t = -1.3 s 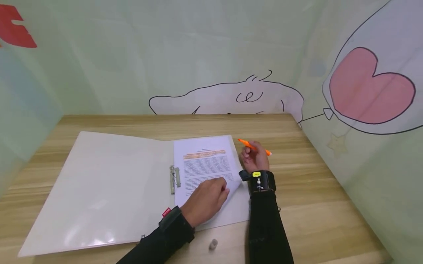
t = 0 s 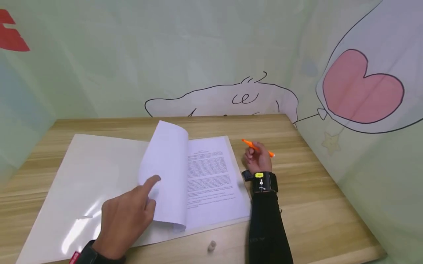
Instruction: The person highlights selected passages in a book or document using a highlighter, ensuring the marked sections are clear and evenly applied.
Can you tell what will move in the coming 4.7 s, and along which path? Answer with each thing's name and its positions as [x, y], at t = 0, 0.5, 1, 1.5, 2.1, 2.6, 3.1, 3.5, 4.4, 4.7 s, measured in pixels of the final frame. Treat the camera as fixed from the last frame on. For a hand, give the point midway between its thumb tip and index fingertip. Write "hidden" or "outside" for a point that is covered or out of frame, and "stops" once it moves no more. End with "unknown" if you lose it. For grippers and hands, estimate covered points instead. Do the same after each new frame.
orange highlighter: [258, 148] [257, 148] [256, 149] [256, 149] [255, 150] [218, 143] [202, 153] [200, 154] stops
printed page with orange highlighted heading: [165, 173] [161, 182] [165, 180] [145, 184] [146, 187] [142, 188] stops
left hand: [147, 191] [146, 202] [185, 196] [176, 194] [182, 195] [188, 196] [185, 198] [182, 199] stops
right hand: [246, 146] [244, 146] [243, 146] [243, 146] [241, 146] [203, 142] [185, 153] [184, 155] stops

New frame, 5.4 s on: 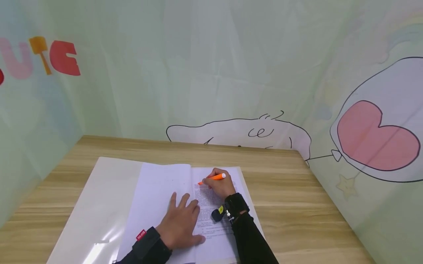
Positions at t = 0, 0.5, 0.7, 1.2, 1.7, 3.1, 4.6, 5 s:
orange highlighter: [213, 179] [213, 179] [213, 179] [214, 179] [216, 178] [221, 180] stops
right hand: [199, 179] [200, 179] [200, 179] [201, 179] [202, 179] [207, 180] [209, 179] [209, 178]

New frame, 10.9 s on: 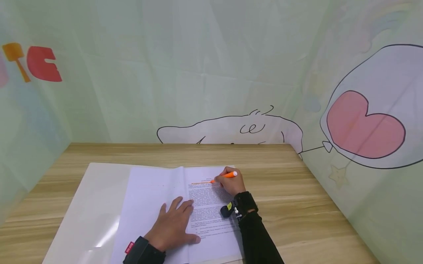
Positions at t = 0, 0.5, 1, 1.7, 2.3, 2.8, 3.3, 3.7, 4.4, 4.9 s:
orange highlighter: [225, 177] [226, 177] [227, 177] [228, 177] [229, 177] [230, 176] [231, 177] [232, 176] [234, 176] [237, 176]
right hand: [211, 178] [211, 178] [213, 177] [214, 177] [216, 177] [216, 177] [217, 177] [218, 177] [220, 176] [222, 176]

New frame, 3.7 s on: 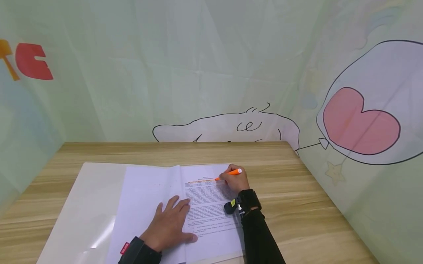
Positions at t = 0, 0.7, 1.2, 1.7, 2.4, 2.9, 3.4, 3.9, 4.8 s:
orange highlighter: [229, 175] [231, 174] [234, 174] [235, 174] [239, 174] [243, 172] [226, 165] [200, 177] [199, 178]
right hand: [215, 175] [217, 175] [219, 174] [221, 174] [225, 174] [228, 172] [209, 165] [186, 178] [184, 180]

